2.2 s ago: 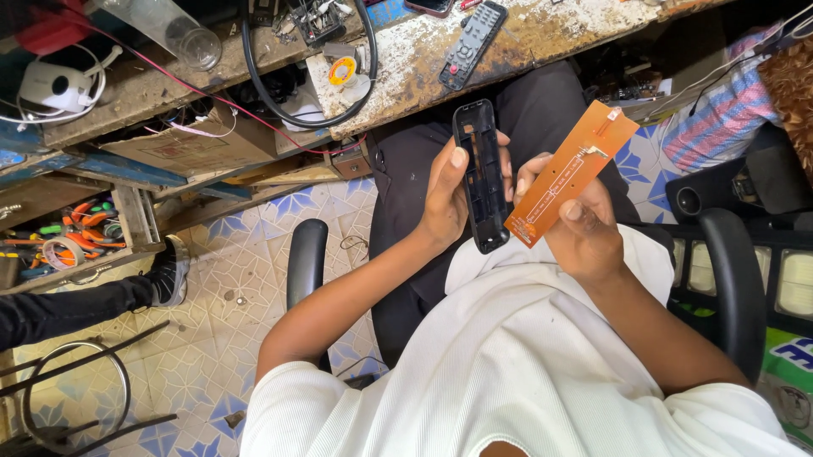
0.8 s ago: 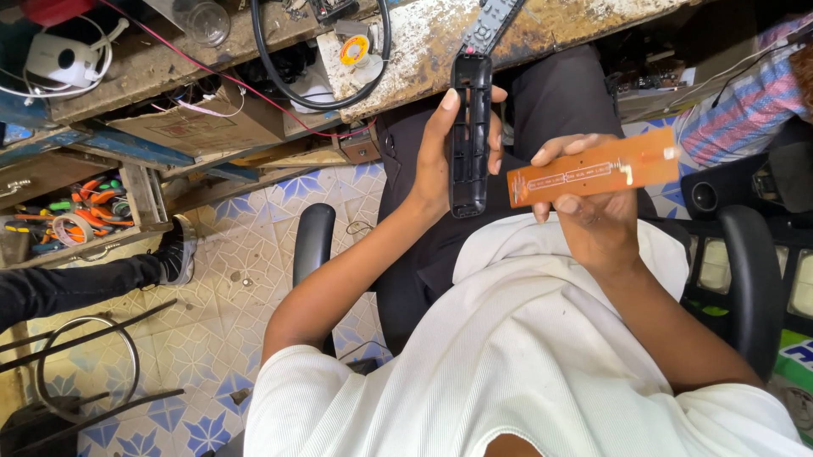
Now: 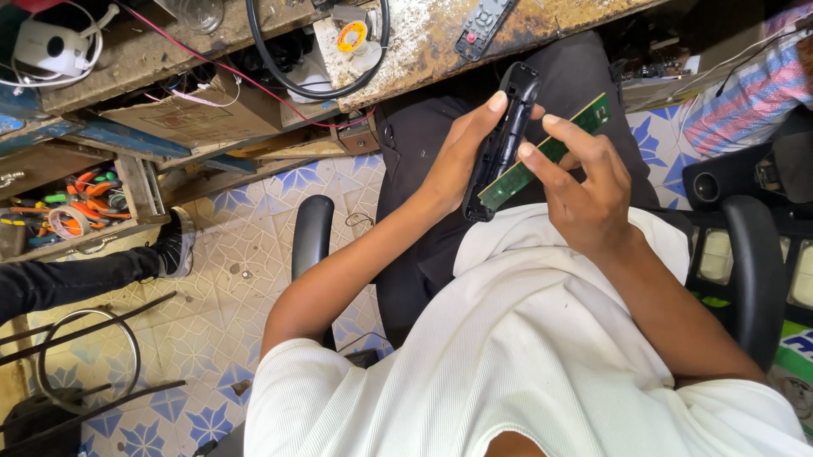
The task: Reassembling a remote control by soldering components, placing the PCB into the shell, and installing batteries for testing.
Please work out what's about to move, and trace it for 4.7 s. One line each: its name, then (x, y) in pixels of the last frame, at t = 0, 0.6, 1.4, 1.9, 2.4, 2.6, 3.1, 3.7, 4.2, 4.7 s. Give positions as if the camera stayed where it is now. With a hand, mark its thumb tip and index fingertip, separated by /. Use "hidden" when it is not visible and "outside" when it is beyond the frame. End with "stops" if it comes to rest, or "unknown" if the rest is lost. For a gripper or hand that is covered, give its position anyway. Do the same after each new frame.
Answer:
black remote back shell: (502, 137) (507, 142) (512, 142) (513, 140) (533, 173) (542, 192) (541, 211) (545, 216) (543, 204) (545, 188)
green and orange circuit board: (544, 152) (530, 161) (518, 166) (515, 160) (522, 194) (535, 207) (539, 227) hidden hidden hidden
left hand: (496, 101)/(536, 103) (522, 104)/(547, 133) (503, 119)/(525, 145) (512, 109)/(551, 141) (493, 173)/(568, 153) (499, 199)/(575, 166) (501, 230)/(576, 182) (509, 241)/(573, 181) (551, 221)/(576, 172) (542, 193)/(557, 177)
right hand: (546, 151)/(514, 145) (546, 161)/(502, 160) (531, 176)/(488, 172) (523, 191)/(482, 194) (553, 205)/(583, 182) (556, 211)/(581, 195) (558, 221)/(565, 231) (563, 216)/(575, 222) (554, 211)/(601, 188) (560, 189)/(553, 166)

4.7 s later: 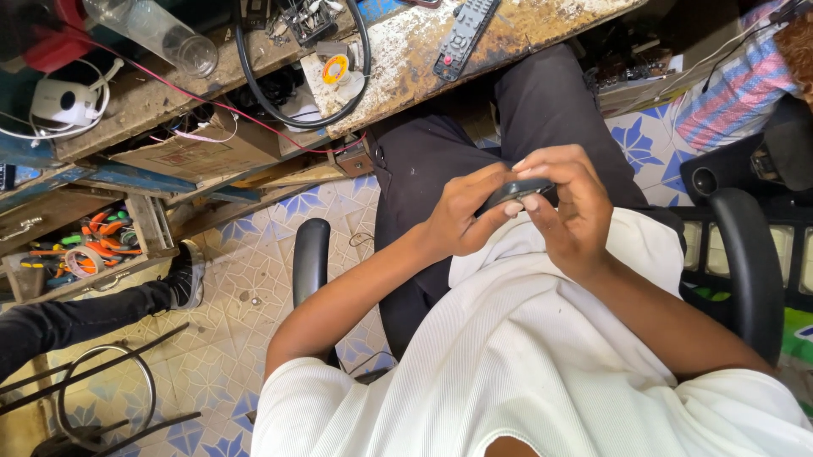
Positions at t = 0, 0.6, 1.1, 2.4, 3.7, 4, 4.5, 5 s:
black remote back shell: (517, 196) (524, 164) (525, 132) (409, 92) (399, 107) (415, 126) (423, 135) (425, 136)
green and orange circuit board: hidden (523, 166) (523, 132) hidden hidden hidden hidden hidden
red battery: hidden hidden hidden hidden hidden (447, 67) (468, 104) (461, 117)
left hand: (516, 201)/(530, 184) (516, 167)/(533, 162) (497, 140)/(504, 118) (395, 84)/(415, 55) (378, 93)/(402, 81) (394, 104)/(436, 106) (404, 112)/(441, 113) (411, 115)/(427, 116)
right hand: (529, 196)/(523, 175) (536, 143)/(536, 138) (563, 118)/(559, 122) (485, 29)/(476, 29) outside (448, 58)/(436, 47) (467, 85)/(460, 82) (456, 95)/(448, 96)

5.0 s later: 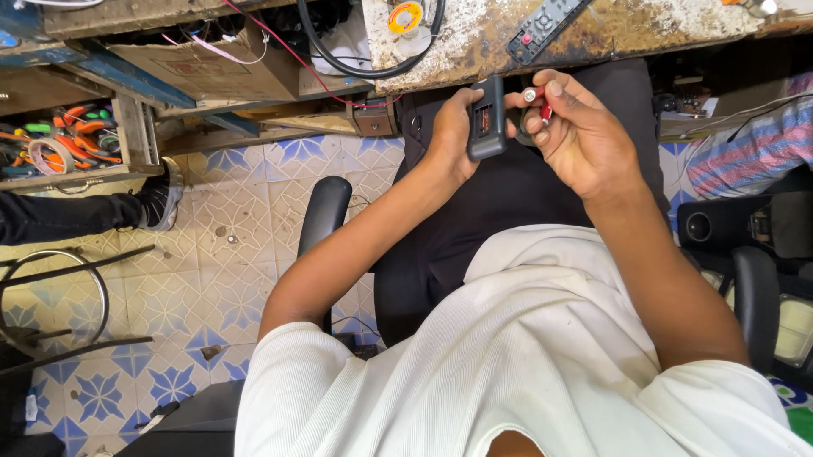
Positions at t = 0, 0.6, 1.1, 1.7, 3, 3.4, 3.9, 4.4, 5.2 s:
black remote back shell: (485, 119) (492, 116) (498, 115) (493, 110) (508, 130) (499, 117) (494, 112) (486, 105) (487, 106)
red battery: (546, 112) (540, 119) (545, 116) (503, 115) hidden (496, 113) (493, 109) (487, 102) (488, 102)
red battery: (533, 94) (526, 102) (533, 97) (538, 128) (541, 121) (536, 101) (509, 118) (490, 116) (487, 120)
left hand: (479, 92)/(493, 98) (484, 92)/(478, 97) (482, 89)/(475, 77) (479, 82)/(463, 53) (498, 100)/(484, 63) (487, 89)/(472, 53) (483, 82)/(468, 43) (476, 76)/(457, 42) (477, 78)/(458, 43)
right hand: (550, 86)/(539, 84) (544, 92)/(530, 90) (548, 87)/(534, 88) (517, 120)/(513, 115) (508, 126)/(515, 118) (542, 108)/(525, 86) (506, 122)/(514, 115) (506, 129)/(502, 121) (505, 132)/(497, 130)

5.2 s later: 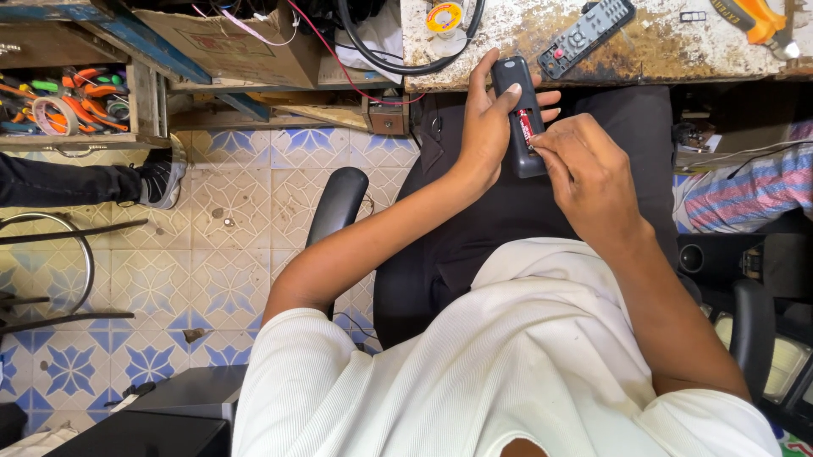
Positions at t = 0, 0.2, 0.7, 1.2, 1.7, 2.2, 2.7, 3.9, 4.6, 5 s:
black remote back shell: (520, 116) (520, 116) (520, 119) (517, 113) (523, 110) (518, 91) (492, 76) (507, 84) (520, 100) (520, 98)
green and orange circuit board: hidden hidden hidden hidden hidden hidden (492, 76) (504, 47) (521, 102) (519, 99)
grey rubber keypad: (583, 38) (583, 38) (583, 38) (583, 38) (583, 38) (583, 38) (583, 38) (523, 101) stops
left hand: (515, 86)/(498, 51) (515, 86)/(498, 50) (514, 87)/(497, 50) (512, 84)/(492, 46) (518, 84)/(494, 39) (516, 74)/(487, 20) (483, 57)/(501, 46) (488, 64)/(497, 60) (503, 68)/(527, 64) (500, 67)/(524, 64)
right hand: (542, 142)/(535, 139) (533, 148)/(532, 122) (534, 146)/(528, 122) (531, 142)/(543, 112) (534, 139)/(552, 123) (518, 146)/(521, 130) (559, 98)/(551, 91) (533, 82)/(540, 60) (537, 64)/(541, 42) (534, 72)/(535, 60)

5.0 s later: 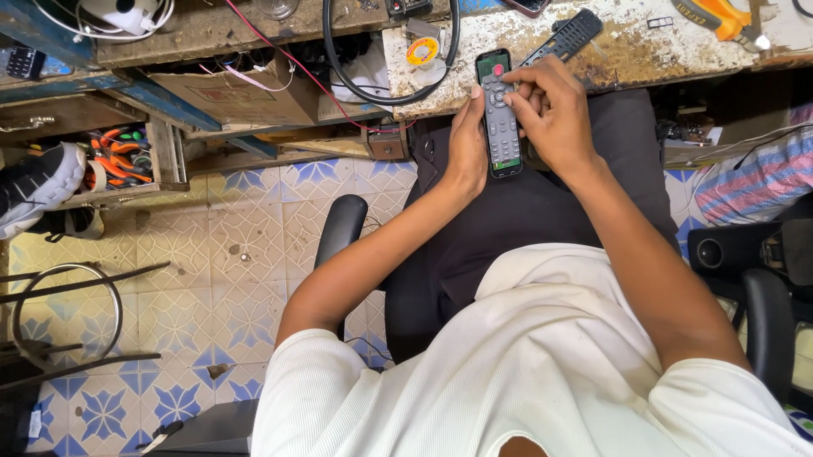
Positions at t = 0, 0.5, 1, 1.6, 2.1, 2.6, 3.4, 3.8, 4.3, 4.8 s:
left hand: (477, 89)/(500, 83) (478, 89)/(498, 81) (479, 88)/(502, 81) (484, 90)/(504, 80) (485, 91)/(506, 82) (483, 90)/(505, 83) (487, 91)/(507, 79) (489, 93)/(509, 83) (490, 95)/(511, 84) (507, 99)/(512, 81)
right hand: (507, 91)/(506, 80) (503, 99)/(503, 88) (503, 97)/(506, 80) (507, 92)/(509, 74) (508, 91)/(509, 73) (513, 90)/(512, 82) (506, 95)/(515, 79) (505, 96)/(512, 80) (504, 98)/(514, 85) (523, 86)/(520, 74)

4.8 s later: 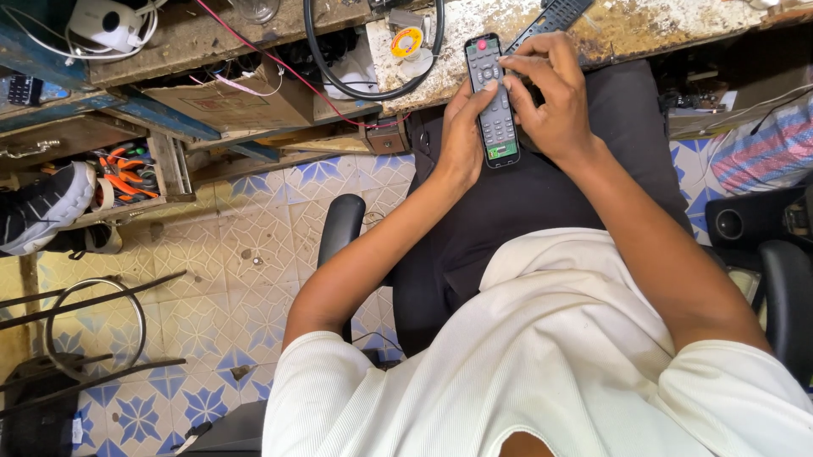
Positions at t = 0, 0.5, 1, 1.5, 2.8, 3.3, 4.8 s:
black remote back shell: (492, 102) (488, 98) (487, 97) (485, 97) (494, 91) (505, 95) (511, 101)
green and orange circuit board: (492, 103) (488, 100) (487, 98) (485, 99) (494, 93) (505, 96) (511, 102)
grey rubber keypad: (490, 93) (487, 91) (486, 92) (486, 91) (497, 90) (508, 95) (513, 97)
left hand: (493, 86)/(498, 66) (496, 91)/(496, 73) (490, 88)/(492, 71) (489, 89)/(491, 73) (505, 88)/(507, 68) (518, 96)/(517, 61) (521, 93)/(524, 67)
right hand: (505, 72)/(502, 59) (502, 76)/(503, 72) (498, 79)/(502, 74) (503, 80)/(504, 78) (511, 73)/(517, 73) (516, 69)/(525, 53) (525, 67)/(533, 51)

